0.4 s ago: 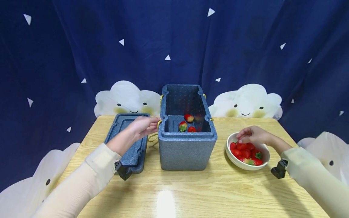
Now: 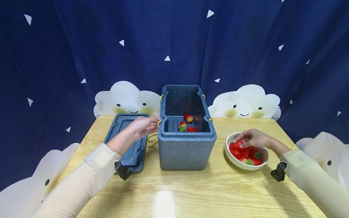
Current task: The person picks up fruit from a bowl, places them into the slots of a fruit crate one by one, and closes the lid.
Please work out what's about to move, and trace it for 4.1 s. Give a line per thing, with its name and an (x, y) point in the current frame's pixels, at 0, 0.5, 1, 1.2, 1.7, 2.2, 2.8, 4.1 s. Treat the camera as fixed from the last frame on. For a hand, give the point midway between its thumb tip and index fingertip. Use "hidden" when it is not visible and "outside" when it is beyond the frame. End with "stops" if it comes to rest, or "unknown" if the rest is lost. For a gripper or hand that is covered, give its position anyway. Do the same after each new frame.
red strawberry: (239, 145) (239, 140) (240, 134) (239, 132) (237, 125) (232, 118) (224, 109) (199, 96)
right hand: (239, 144) (240, 138) (242, 133) (242, 130) (238, 124) (234, 116) (227, 107) (200, 93)

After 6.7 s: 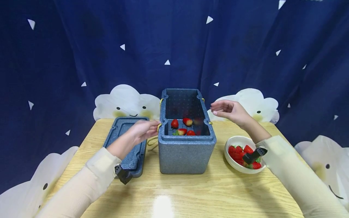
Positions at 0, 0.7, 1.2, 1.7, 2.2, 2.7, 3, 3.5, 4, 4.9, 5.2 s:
large strawberry with pale top and green leaves: (242, 163) (242, 163) (242, 163) (241, 163) (240, 159) (240, 148) (238, 143) (234, 134) (231, 127) (221, 112) (217, 108)
right hand: (213, 110) (233, 142) (236, 153) (240, 163) (241, 157) (242, 145) (240, 140) (237, 132) (234, 124) (224, 109) (219, 105)

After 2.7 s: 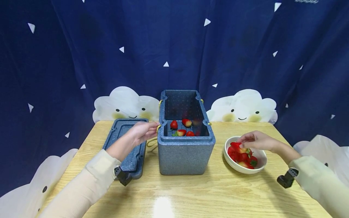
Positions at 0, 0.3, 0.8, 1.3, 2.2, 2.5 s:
large strawberry with pale top and green leaves: (239, 148) (237, 143) (233, 135) (229, 127) (219, 113) (215, 109)
right hand: (241, 145) (239, 140) (236, 132) (233, 124) (222, 110) (217, 106)

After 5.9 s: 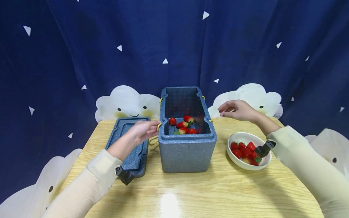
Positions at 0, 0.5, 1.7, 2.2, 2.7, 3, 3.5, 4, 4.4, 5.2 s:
red strawberry with thin stem: (237, 153) (237, 153) (237, 151) (237, 142) (236, 136) (234, 133) (230, 123) (225, 112) (218, 106) (202, 90)
right hand: (221, 113) (233, 134) (235, 149) (237, 140) (237, 133) (235, 130) (231, 120) (226, 109) (218, 103) (202, 87)

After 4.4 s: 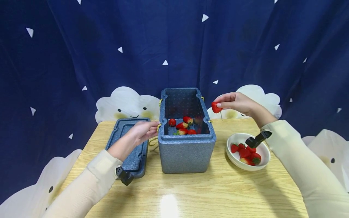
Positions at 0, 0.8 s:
red strawberry with thin stem: (217, 107) (201, 91)
right hand: (217, 104) (202, 88)

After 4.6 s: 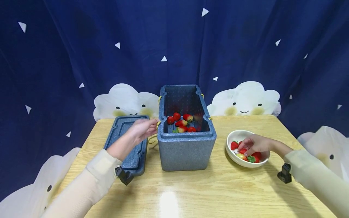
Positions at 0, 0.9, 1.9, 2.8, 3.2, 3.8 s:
red strawberry: (243, 150) (241, 148) (237, 135) (230, 123) (227, 117) (220, 109)
right hand: (242, 154) (241, 148) (238, 134) (231, 123) (228, 117) (220, 108)

